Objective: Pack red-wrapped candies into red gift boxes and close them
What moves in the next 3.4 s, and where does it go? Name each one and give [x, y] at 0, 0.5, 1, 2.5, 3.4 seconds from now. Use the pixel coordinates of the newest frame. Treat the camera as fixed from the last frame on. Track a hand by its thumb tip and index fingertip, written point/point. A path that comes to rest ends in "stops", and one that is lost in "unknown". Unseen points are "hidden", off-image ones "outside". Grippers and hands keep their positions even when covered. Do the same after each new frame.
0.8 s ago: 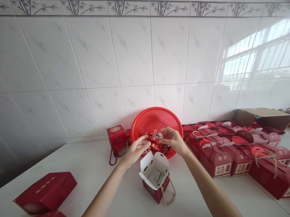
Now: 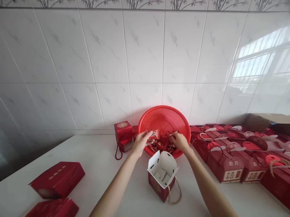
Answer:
bunch of red-wrapped candies: [154, 135] [151, 135] [150, 135] [151, 136] [164, 173]
right hand: [172, 137]/[170, 139] [162, 129]/[163, 130] [171, 140]/[165, 141] [158, 140]/[153, 135] [168, 147]/[164, 147]

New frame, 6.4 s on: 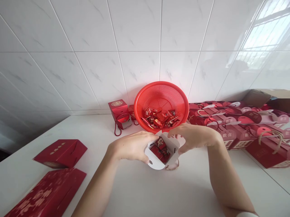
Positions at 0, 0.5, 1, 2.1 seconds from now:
red gift box with twine handles: [162, 153] [162, 154] [159, 151] [155, 151]
right hand: [178, 153]/[168, 140] [167, 142]/[166, 133] [162, 146]/[158, 138] [170, 152]/[168, 148]

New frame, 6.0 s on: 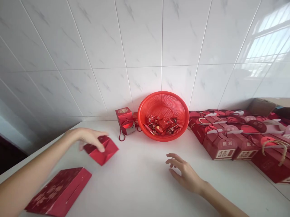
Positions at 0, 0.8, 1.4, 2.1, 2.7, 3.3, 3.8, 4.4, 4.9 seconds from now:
red gift box with gold emblem and no handle: [101, 150] [170, 149] [164, 151] [165, 153] [159, 160] [157, 171] [158, 171] [159, 160] [162, 161]
left hand: [121, 143]/[126, 134] [173, 144]/[174, 129] [166, 147]/[166, 135] [160, 151]/[171, 142] [159, 149]/[168, 139] [163, 143]/[166, 148] [161, 158]/[161, 154] [153, 157]/[160, 139] [159, 157]/[160, 139]
right hand: [171, 169]/[166, 167] [172, 161]/[172, 142] [169, 164]/[171, 144] [175, 159]/[173, 158] [174, 161]/[167, 164] [169, 171]/[156, 167] [166, 169]/[156, 168] [162, 162]/[161, 151] [168, 151]/[166, 145]

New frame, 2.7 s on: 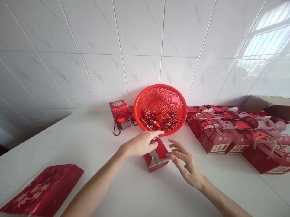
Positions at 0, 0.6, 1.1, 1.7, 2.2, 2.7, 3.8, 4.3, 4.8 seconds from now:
red gift box with gold emblem and no handle: [156, 156] [153, 167] [154, 166] [156, 156] [158, 157] [159, 162] [157, 148] [158, 145] [158, 145]
left hand: [156, 144]/[165, 134] [160, 139]/[164, 144] [158, 154]/[158, 149] [150, 153]/[157, 134] [156, 153]/[157, 134] [155, 169]/[157, 142] [152, 131]/[145, 140] [147, 123]/[150, 128] [154, 117]/[153, 119]
right hand: [171, 157]/[164, 159] [166, 166]/[152, 162] [163, 165]/[152, 163] [159, 157]/[158, 146] [166, 146]/[163, 140] [170, 178]/[162, 138] [163, 133]/[160, 132] [158, 119]/[155, 120] [161, 118]/[158, 120]

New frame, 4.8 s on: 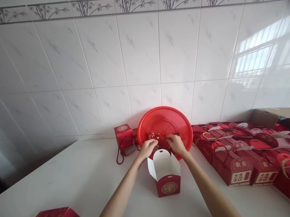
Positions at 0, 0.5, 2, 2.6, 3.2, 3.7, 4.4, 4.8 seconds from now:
bunch of red-wrapped candies: [155, 140] [150, 136] [149, 136] [151, 138] [152, 138] [153, 139] [159, 151] [159, 150]
left hand: [159, 140]/[159, 142] [150, 133]/[146, 132] [151, 136]/[148, 129] [153, 137]/[150, 131] [155, 139]/[152, 132] [155, 140]/[153, 133] [163, 153]/[164, 138] [162, 152]/[164, 137]
right hand: [167, 140]/[164, 142] [168, 140]/[161, 136] [182, 150]/[175, 147] [182, 144]/[175, 143] [184, 149]/[178, 148] [179, 138]/[179, 141] [164, 150]/[165, 148] [166, 152]/[169, 152]

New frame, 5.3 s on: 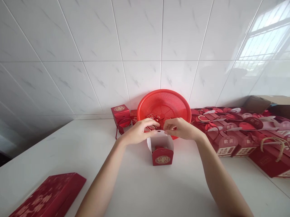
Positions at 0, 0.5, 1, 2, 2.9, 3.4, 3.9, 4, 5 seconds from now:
red gift box with gold emblem and no handle: [161, 149] [162, 151] [162, 150] [186, 167] hidden hidden hidden hidden hidden
small red gift box with gold emblem on top: [121, 113] [121, 113] [121, 113] [121, 113] [121, 113] [121, 113] [121, 113] [122, 111] [165, 143]
left hand: [158, 132]/[162, 127] [163, 153]/[165, 144] [158, 149]/[155, 134] [174, 164]/[179, 159] [166, 151]/[168, 139] [165, 152]/[167, 139] [131, 115]/[126, 102] [127, 116]/[122, 103] [166, 141]/[159, 123]
right hand: [165, 133]/[166, 134] [168, 153]/[167, 145] [168, 146]/[170, 138] [186, 165]/[185, 157] unknown

